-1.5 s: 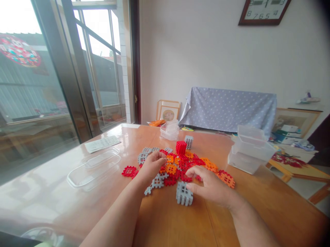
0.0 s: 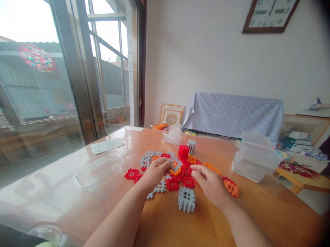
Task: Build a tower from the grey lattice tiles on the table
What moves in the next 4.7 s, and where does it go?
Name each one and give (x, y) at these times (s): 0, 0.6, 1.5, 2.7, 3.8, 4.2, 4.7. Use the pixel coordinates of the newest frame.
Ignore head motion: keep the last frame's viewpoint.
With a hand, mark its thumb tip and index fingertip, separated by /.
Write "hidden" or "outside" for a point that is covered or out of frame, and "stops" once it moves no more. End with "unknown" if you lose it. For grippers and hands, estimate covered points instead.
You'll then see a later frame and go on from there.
grey lattice tile: (175, 164) (188, 180) (186, 172) (188, 186) (188, 192) stops
left hand: (172, 161)/(172, 168) (185, 176)/(186, 177) (181, 175)/(177, 171) (180, 170)/(181, 177) (178, 184)/(181, 183) (180, 181)/(181, 183) (180, 179)/(179, 182)
right hand: (194, 172)/(191, 169) (192, 177)/(188, 171) (191, 181)/(187, 164) (192, 193)/(187, 175) (194, 205)/(183, 185) (192, 197)/(186, 180) (200, 191)/(198, 192)

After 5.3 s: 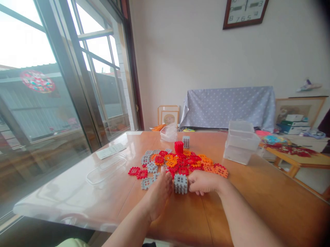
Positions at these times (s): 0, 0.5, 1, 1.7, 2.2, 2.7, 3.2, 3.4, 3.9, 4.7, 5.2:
grey lattice tile: (155, 178) (155, 178) (155, 178) (155, 178) (155, 178) (159, 177) (160, 168) (167, 164) (179, 168) (181, 179) (181, 179)
left hand: (163, 169)/(174, 172) (168, 169)/(181, 173) (167, 168)/(179, 172) (160, 172)/(162, 172) (153, 183)/(157, 176) (157, 183)/(160, 179) (159, 170)/(159, 168) (167, 164)/(163, 163) (177, 165)/(172, 166) (172, 178)/(170, 176) (170, 177)/(169, 174)
right hand: (195, 192)/(195, 193) (191, 191)/(192, 195) (192, 190)/(193, 195) (189, 179)/(192, 183) (186, 169)/(189, 174) (186, 165)/(190, 172) (188, 160)/(190, 167) (184, 162)/(183, 158) (180, 174)/(176, 159) (185, 187)/(179, 169) (183, 181)/(179, 165)

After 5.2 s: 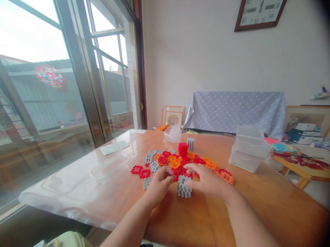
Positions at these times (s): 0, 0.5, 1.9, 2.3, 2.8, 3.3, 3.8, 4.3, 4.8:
grey lattice tile: (147, 183) (150, 184) (186, 157) (185, 161) (185, 176) (185, 180) stops
grey lattice tile: hidden hidden hidden hidden hidden (166, 167) (165, 164) (165, 161) (164, 157)
left hand: (175, 179)/(173, 176) (148, 187)/(148, 181) (177, 152)/(179, 156) (183, 160)/(179, 159) (174, 152)/(171, 157) (168, 152)/(167, 155) (164, 173)/(168, 171) (167, 171)/(168, 171) (165, 156)/(163, 162)
right hand: (187, 184)/(184, 168) (189, 168)/(188, 164) (190, 163)/(190, 152) (187, 168)/(186, 155) (189, 182)/(183, 172) (190, 174)/(189, 171) (192, 167)/(190, 169) stops

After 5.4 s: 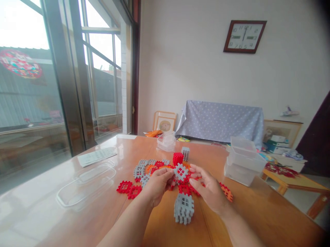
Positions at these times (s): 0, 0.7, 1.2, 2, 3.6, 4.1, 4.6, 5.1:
grey lattice tile: (180, 172) (186, 177) (187, 187) (186, 200) stops
left hand: (176, 171)/(174, 177) (182, 175)/(180, 181) (185, 179)/(181, 175) (177, 177)/(175, 179) (167, 181)/(169, 181) (171, 187)/(175, 184) (174, 188)/(176, 185) (174, 178)/(174, 180)
right hand: (192, 180)/(191, 167) (187, 186)/(187, 168) (188, 197)/(182, 177) (191, 216)/(185, 187) (197, 181)/(191, 182) (195, 194)/(190, 186) (187, 192)/(184, 182) (196, 184)/(191, 180)

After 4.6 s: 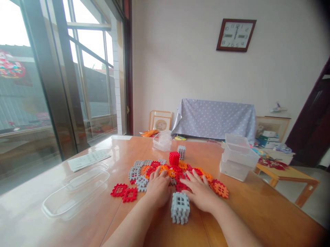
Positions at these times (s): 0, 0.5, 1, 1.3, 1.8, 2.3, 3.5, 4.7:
grey lattice tile: (173, 182) (176, 179) (179, 176) (183, 173) (181, 175) (182, 185) (180, 199) (180, 199)
left hand: (170, 188)/(172, 185) (170, 178)/(170, 180) (175, 168)/(174, 175) (178, 173)/(177, 175) (176, 173)/(174, 176) (178, 177)/(176, 176) (173, 187)/(169, 188) unknown
right hand: (184, 191)/(181, 181) (192, 183)/(187, 179) (187, 175)/(182, 172) (189, 174)/(187, 174) (189, 179)/(187, 170) (186, 195)/(181, 173) (189, 185)/(185, 184) (195, 172)/(190, 173)

